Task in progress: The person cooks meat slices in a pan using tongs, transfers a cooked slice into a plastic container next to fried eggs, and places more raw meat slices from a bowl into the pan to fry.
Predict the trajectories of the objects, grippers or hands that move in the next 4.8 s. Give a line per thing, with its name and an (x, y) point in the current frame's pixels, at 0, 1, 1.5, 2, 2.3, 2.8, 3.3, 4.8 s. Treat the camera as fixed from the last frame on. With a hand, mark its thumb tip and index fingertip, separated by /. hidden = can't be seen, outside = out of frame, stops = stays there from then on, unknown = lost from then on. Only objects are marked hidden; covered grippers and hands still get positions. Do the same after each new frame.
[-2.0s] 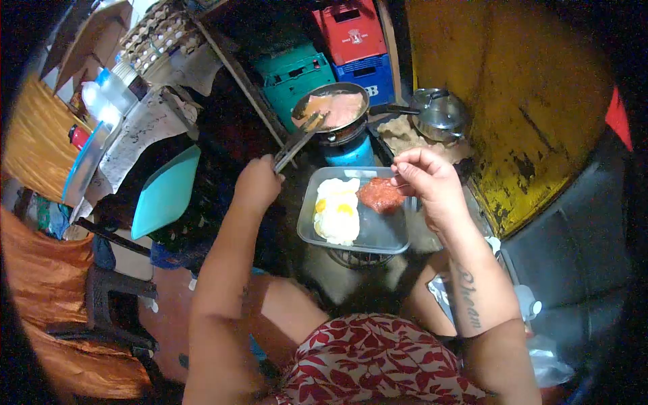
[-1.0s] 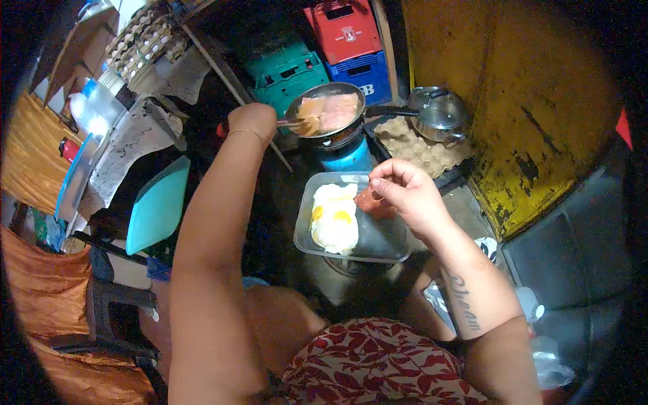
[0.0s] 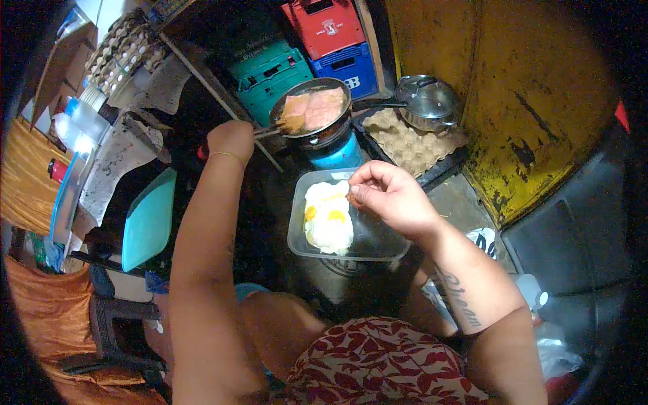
metal tongs: (269, 132) (272, 130) (272, 132) (280, 125) (272, 135) (275, 132) (281, 124) (279, 124)
left hand: (240, 134)/(241, 137) (247, 135)/(247, 136) (250, 134)/(248, 135) (258, 134)/(258, 137) (247, 142)/(247, 143) (246, 139)/(249, 139) (255, 136)/(256, 134) (264, 150)/(260, 134)

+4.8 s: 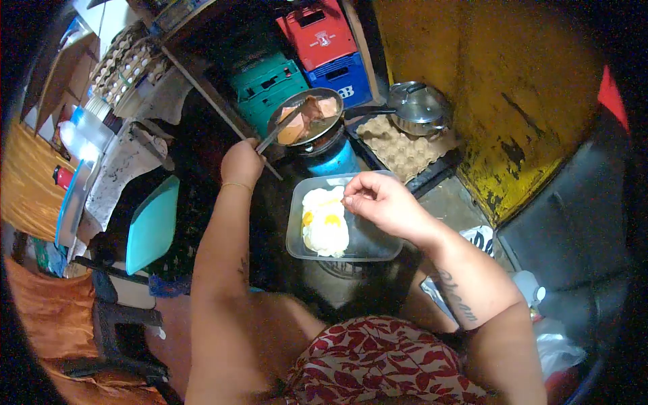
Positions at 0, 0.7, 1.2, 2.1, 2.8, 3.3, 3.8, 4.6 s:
metal tongs: (275, 133) (289, 144) (309, 124) (290, 115) (291, 123) (298, 137) (292, 140) (300, 134)
pink meat slice: (311, 109) (323, 120) stops
left hand: (261, 157)/(257, 142) (273, 169)/(267, 163) (288, 130)/(288, 129) (286, 133)/(276, 133) (278, 139)/(272, 138) (278, 153)/(278, 151) (267, 156)/(270, 154) (276, 147)/(278, 145)
right hand: (347, 201)/(348, 199) (350, 205)/(350, 202) (343, 208)/(344, 204) (349, 207)/(351, 205) (346, 207)/(349, 203) (339, 210)/(340, 206) stops

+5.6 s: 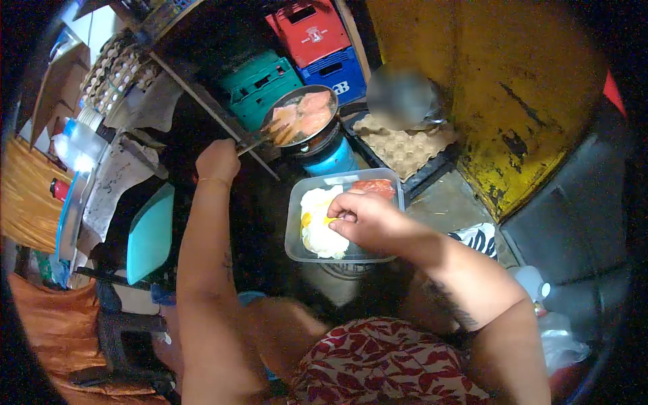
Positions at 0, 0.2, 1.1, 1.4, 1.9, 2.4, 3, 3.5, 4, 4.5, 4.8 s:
metal tongs: (257, 142) (258, 140) (269, 134) (266, 139) (269, 137) (259, 116) (262, 133) (259, 140) (266, 139) (267, 140) (252, 134)
pink meat slice: (286, 114) (286, 114) (286, 114) (286, 114) (285, 114) (291, 97) (283, 115) stops
browned meat slice: (285, 135) (285, 135) (285, 135) (285, 135) (285, 135) (285, 135) (285, 135) (285, 135) (285, 135) (292, 133) (293, 115)
left hand: (230, 153)/(232, 150) (234, 151)/(236, 151) (250, 148)/(249, 150) (242, 153)/(241, 152) (251, 149)/(249, 150) (247, 134)/(240, 133) (247, 150)/(245, 152) (240, 163)/(236, 156) (238, 151)/(239, 147) (242, 161)/(240, 160) (233, 159)/(227, 151)
right hand: (331, 225)/(334, 219) (324, 233)/(324, 223) (340, 236)/(337, 223) (337, 240)/(332, 225) (333, 250)/(325, 234) (336, 257)/(329, 239) (338, 261)/(329, 243) (341, 268)/(330, 248) (340, 276)/(328, 254) (355, 275)/(342, 252) (530, 177)/(520, 167)

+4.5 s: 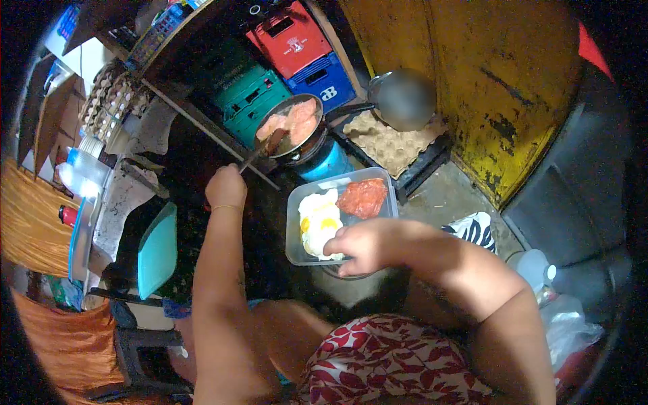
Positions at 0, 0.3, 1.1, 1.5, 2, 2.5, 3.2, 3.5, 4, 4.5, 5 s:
metal tongs: (256, 153) (241, 149) (246, 157) (259, 166) (263, 149) (258, 155) (253, 184) (258, 180) (242, 180) (247, 174) (255, 168)
black and white patterned cloth: (473, 231) (473, 231) (499, 300) (498, 295) (502, 294) (504, 298) (489, 252) (486, 263) (422, 273) (356, 337) (356, 337)
browned meat slice: (277, 144) (279, 126) (276, 133) (278, 139) stops
left hand: (235, 175)/(234, 174) (226, 174)/(220, 167) (229, 185)/(227, 180) (239, 180)/(242, 180) (241, 164)/(242, 165) (237, 170)/(239, 171) (256, 211)/(246, 207) (265, 208)/(256, 206) (254, 206)/(255, 211) (261, 202)/(264, 208) (264, 202)/(261, 203)
right hand: (344, 273)/(331, 252) (504, 157)/(494, 147) (495, 268)/(481, 265) (510, 271)/(488, 255) (507, 272)/(491, 254) (503, 272)/(490, 264) (501, 248)/(499, 240) (490, 256)/(484, 255) (467, 278)/(467, 260) (397, 279)/(399, 242) (387, 247)/(386, 224)

